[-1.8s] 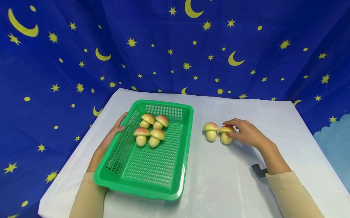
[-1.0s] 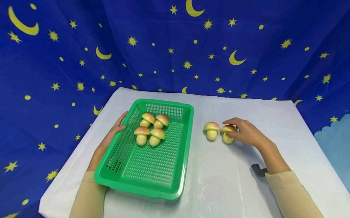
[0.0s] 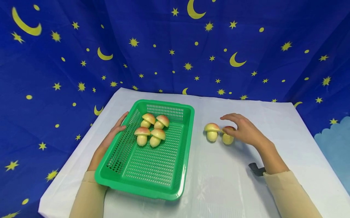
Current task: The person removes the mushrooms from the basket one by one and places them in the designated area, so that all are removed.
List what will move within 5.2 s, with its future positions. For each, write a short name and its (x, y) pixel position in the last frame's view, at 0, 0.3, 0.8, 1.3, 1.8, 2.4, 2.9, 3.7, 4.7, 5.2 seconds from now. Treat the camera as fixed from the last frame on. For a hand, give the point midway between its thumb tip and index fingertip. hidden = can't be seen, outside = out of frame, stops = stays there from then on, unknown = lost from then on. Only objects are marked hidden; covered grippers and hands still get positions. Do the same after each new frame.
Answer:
right hand: (221, 125) (219, 120) (212, 119) (205, 117) (197, 118) (193, 120) (189, 121) (182, 122) (174, 123) (170, 126)

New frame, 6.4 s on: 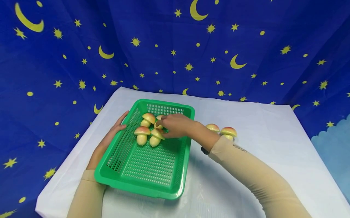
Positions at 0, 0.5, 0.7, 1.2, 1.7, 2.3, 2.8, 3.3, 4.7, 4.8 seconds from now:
toy mushroom with yellow-red cap: (156, 137) (155, 138) (155, 138) (156, 138) (157, 138) (160, 134) (163, 130) (170, 125) (183, 120) (185, 120)
right hand: (158, 132) (156, 134) (155, 135) (155, 135) (155, 135) (158, 131) (161, 126) (168, 122) (183, 116) (184, 117)

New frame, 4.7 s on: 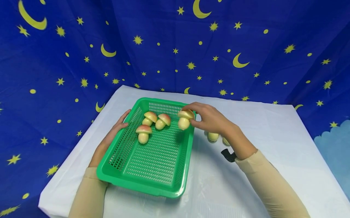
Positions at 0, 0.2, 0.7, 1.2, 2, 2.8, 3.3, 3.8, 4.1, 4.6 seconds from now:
toy mushroom with yellow-red cap: (185, 119) (187, 119) (192, 118) (202, 118) (214, 121) (227, 123) (234, 125) (242, 127) (245, 129) (248, 132)
right hand: (185, 115) (186, 116) (193, 115) (202, 115) (215, 118) (229, 120) (235, 122) (244, 124) (247, 126) (249, 130)

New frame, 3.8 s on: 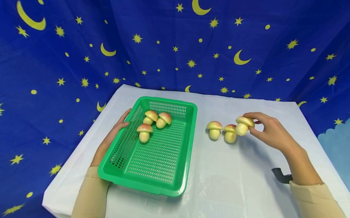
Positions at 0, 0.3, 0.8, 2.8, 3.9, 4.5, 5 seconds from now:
toy mushroom with yellow-red cap: (243, 125) (247, 127) (250, 131) (248, 138) (246, 141) stops
right hand: (246, 123) (248, 124) (251, 128) (249, 134) (242, 124) (232, 122) (223, 122)

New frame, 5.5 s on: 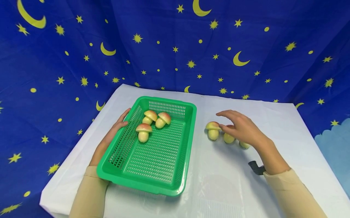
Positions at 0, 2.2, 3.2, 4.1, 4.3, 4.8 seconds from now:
right hand: (217, 121) (189, 117) (171, 117) (162, 116) stops

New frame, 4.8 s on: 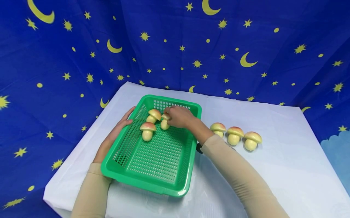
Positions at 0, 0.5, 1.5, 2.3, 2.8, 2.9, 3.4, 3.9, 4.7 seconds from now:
toy mushroom with yellow-red cap: (165, 122) (166, 121) (179, 115) (194, 117) (203, 120) (205, 121) (211, 126) (214, 135) (217, 145)
right hand: (165, 118) (165, 117) (177, 112) (194, 113) (204, 117) (205, 118) (212, 124) (214, 132) (217, 142)

